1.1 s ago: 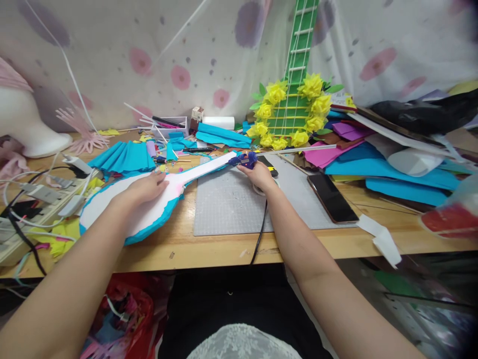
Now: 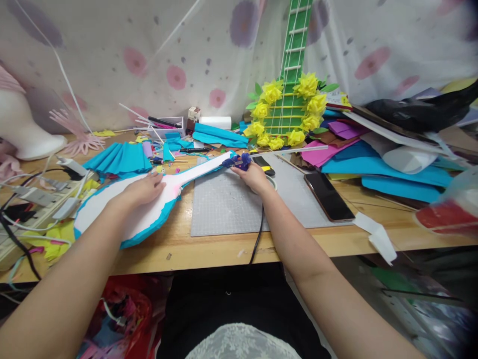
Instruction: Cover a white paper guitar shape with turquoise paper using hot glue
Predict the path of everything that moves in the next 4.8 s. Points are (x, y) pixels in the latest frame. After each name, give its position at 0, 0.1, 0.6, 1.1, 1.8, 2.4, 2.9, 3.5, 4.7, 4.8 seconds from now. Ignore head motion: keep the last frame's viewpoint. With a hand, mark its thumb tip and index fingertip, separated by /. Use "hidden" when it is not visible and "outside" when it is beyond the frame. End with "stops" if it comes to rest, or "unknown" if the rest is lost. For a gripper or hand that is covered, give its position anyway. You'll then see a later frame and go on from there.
white paper guitar shape with turquoise edging: (149, 206) (149, 206) (148, 207) (141, 210) stops
blue hot glue gun: (241, 162) (241, 162) (237, 163) (252, 160) (244, 163) (254, 159) (255, 159) (248, 161) (242, 163) (246, 161)
left hand: (163, 182)/(161, 176) (162, 182)/(161, 176) (163, 183)/(161, 175) (155, 186)/(154, 178) stops
right hand: (231, 167)/(237, 166) (231, 168)/(236, 167) (227, 170)/(232, 169) (242, 166)/(246, 169) (235, 169)/(240, 169) (245, 165)/(251, 165) (245, 165)/(251, 164) (239, 168)/(244, 165) (233, 170)/(237, 172) (236, 168)/(240, 171)

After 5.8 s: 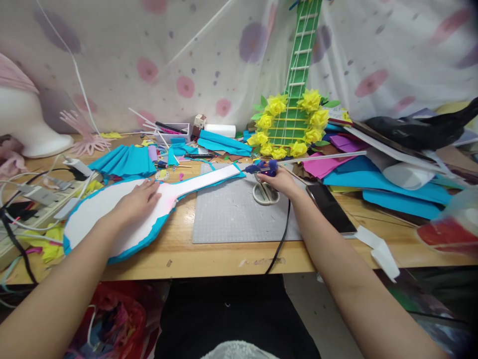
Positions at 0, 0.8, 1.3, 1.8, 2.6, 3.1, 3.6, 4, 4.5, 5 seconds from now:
white paper guitar shape with turquoise edging: (145, 213) (145, 213) (146, 213) (145, 204) stops
blue hot glue gun: (266, 169) (289, 158) (290, 171) stops
left hand: (158, 193)/(159, 183) (158, 193)/(159, 184) (158, 193)/(158, 181) (192, 201)/(186, 179) (188, 196)/(188, 185) (189, 196)/(188, 187) (189, 196)/(188, 191) (189, 194)/(188, 191) (197, 196)/(189, 186) (195, 192)/(189, 184)
right hand: (257, 175)/(262, 177) (275, 164)/(279, 171) (283, 176)/(296, 175) (214, 192)/(213, 185) (204, 189)/(204, 189) (205, 186)/(204, 186) (205, 188)/(205, 185) (198, 194)/(198, 185) (197, 191)/(197, 186) (218, 189)/(215, 183)

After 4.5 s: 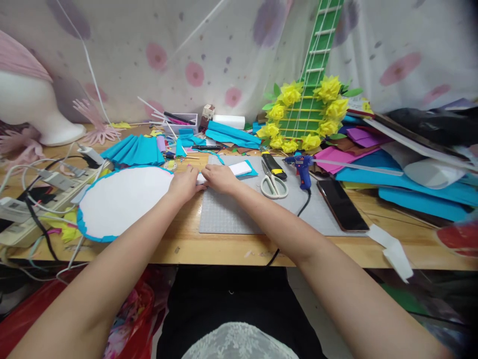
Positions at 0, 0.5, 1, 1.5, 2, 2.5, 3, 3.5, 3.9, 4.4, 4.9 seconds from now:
white paper guitar shape with turquoise edging: (152, 191) (152, 191) (151, 194) (150, 194) (150, 183) (147, 182) (150, 181) (148, 182) (147, 183) (147, 185) (148, 188)
left hand: (204, 187)/(197, 177) (202, 183)/(197, 174) (220, 180)/(214, 171) (218, 182)/(214, 167) (215, 184)/(215, 172) (229, 179)/(225, 176) (226, 178)/(224, 178) (240, 181)/(238, 174) (241, 178)/(237, 176) (240, 179)/(236, 168) (243, 175)/(235, 167)
right hand: (204, 182)/(204, 177) (225, 180)/(222, 175) (223, 176)/(224, 175) (224, 174)/(225, 171) (232, 183)/(231, 178) (232, 178)/(233, 176) (244, 184)/(242, 171) (244, 178)/(242, 174) (243, 178)/(240, 172) (247, 181)/(240, 173) (247, 176)/(244, 176)

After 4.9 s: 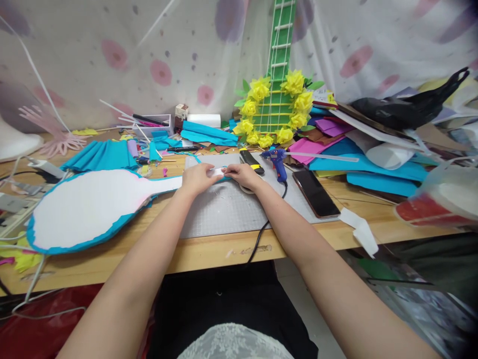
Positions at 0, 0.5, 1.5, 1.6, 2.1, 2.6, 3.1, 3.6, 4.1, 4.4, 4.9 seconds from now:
white paper guitar shape with turquoise edging: (117, 200) (118, 204) (118, 195) (119, 195) (121, 202) (121, 203) (119, 204) (117, 204) (117, 200) (124, 186) (122, 189)
left hand: (220, 175)/(213, 168) (224, 181)/(215, 173) (221, 181)/(215, 172) (221, 183)/(215, 172) (211, 183)/(210, 165) (205, 174)/(198, 176) (204, 183)/(199, 176) (208, 173)/(202, 174) (215, 177)/(207, 172) (212, 164)/(208, 160) (182, 185)/(177, 173)
right hand: (226, 176)/(222, 176) (226, 180)/(221, 176) (226, 179)/(221, 173) (225, 180)/(221, 174) (226, 179)/(222, 174) (221, 177)/(220, 173) (224, 176)/(221, 174) (267, 177)/(268, 179) (244, 181)/(252, 175) (245, 176)/(251, 174) (246, 176)/(251, 175)

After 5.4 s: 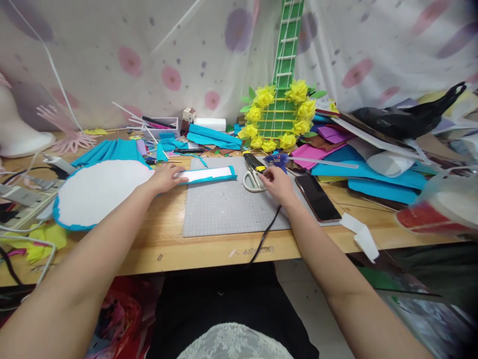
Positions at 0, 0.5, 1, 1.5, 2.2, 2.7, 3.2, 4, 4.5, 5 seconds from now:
blue hot glue gun: (279, 161) (280, 163) (289, 150) (222, 158) (232, 154) (231, 157) (230, 157) (209, 157) (212, 150) hidden
left hand: (186, 177)/(184, 170) (196, 178)/(191, 170) (187, 172)/(189, 168) (184, 176)/(185, 177) (190, 179)/(190, 180) (175, 174)/(177, 174) (179, 180)/(178, 181) (169, 166)/(169, 174) (169, 167)/(169, 173) (202, 185)/(196, 168)
right hand: (261, 175)/(264, 177) (272, 170)/(280, 166) (278, 155)/(279, 155) (219, 165)/(225, 170) (226, 158)/(230, 164) (226, 158)/(226, 161) (224, 159)/(225, 163) (206, 164)/(214, 167) (209, 154)/(217, 160) unknown

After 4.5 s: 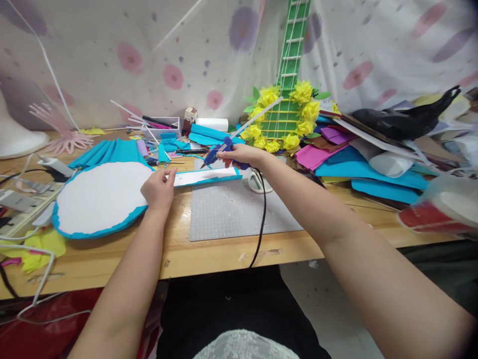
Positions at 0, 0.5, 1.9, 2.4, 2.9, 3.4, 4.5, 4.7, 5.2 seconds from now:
blue hot glue gun: (220, 152) hidden (286, 163) stops
white-handled scissors: (258, 179) (258, 179) (262, 180) (239, 186) (237, 187) (237, 186) (232, 184) stops
left hand: (174, 169)/(173, 176) (207, 187)/(200, 170) (197, 189)/(191, 174) (195, 190)/(189, 174) stops

